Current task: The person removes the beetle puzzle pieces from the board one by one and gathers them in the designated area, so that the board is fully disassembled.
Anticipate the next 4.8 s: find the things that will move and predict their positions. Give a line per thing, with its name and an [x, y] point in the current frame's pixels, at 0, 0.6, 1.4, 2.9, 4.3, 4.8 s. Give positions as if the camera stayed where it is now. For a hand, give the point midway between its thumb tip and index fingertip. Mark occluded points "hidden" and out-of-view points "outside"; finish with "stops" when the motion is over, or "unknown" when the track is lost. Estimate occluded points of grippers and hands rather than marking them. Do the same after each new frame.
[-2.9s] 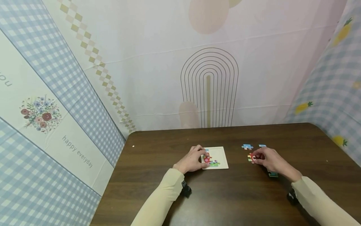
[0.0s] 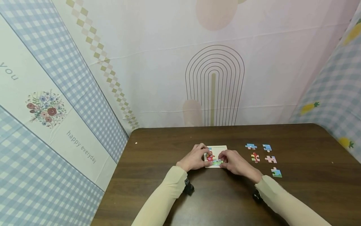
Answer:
green puzzle piece: [218, 162] [221, 162] [251, 168] [258, 171] stops
right hand: [220, 163] [224, 163] [253, 170] [262, 172] [212, 151] [212, 151]

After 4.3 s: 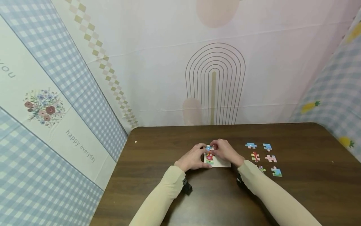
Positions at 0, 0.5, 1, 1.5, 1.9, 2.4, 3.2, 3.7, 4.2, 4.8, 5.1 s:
blue corner puzzle piece: [209, 148] [208, 149] [208, 149] [209, 148] [208, 148] [216, 148] [235, 146] stops
right hand: [212, 149] [212, 150] [212, 150] [212, 150] [212, 149] [219, 149] [237, 147] [239, 145] [240, 147] [240, 146] [232, 147]

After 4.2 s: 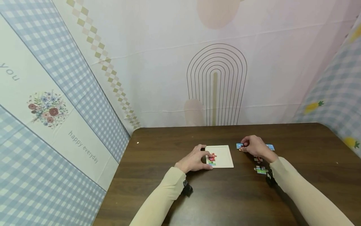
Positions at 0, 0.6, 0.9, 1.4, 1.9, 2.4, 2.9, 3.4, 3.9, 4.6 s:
red and yellow edge puzzle piece: [213, 156] [213, 156] [213, 156] [212, 155] [213, 155] [213, 153] [213, 154] [214, 154] [223, 154] [243, 154]
left hand: [214, 163] [214, 161] [213, 159] [211, 158] [210, 154] stops
right hand: [243, 147] [242, 146] [234, 147] [217, 155] [215, 157] [217, 155] [218, 155] [219, 155] [228, 154] [248, 156]

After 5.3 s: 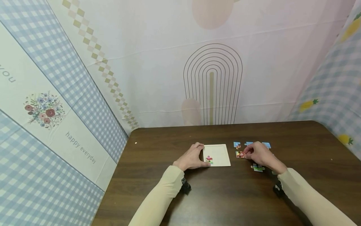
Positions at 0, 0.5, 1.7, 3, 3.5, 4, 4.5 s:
pink and green corner puzzle piece: [209, 160] [209, 160] [209, 161] [210, 160] [215, 160] [226, 161] [236, 163]
right hand: [246, 156] [245, 154] [213, 162] [213, 162] [218, 161] [228, 163] [237, 165]

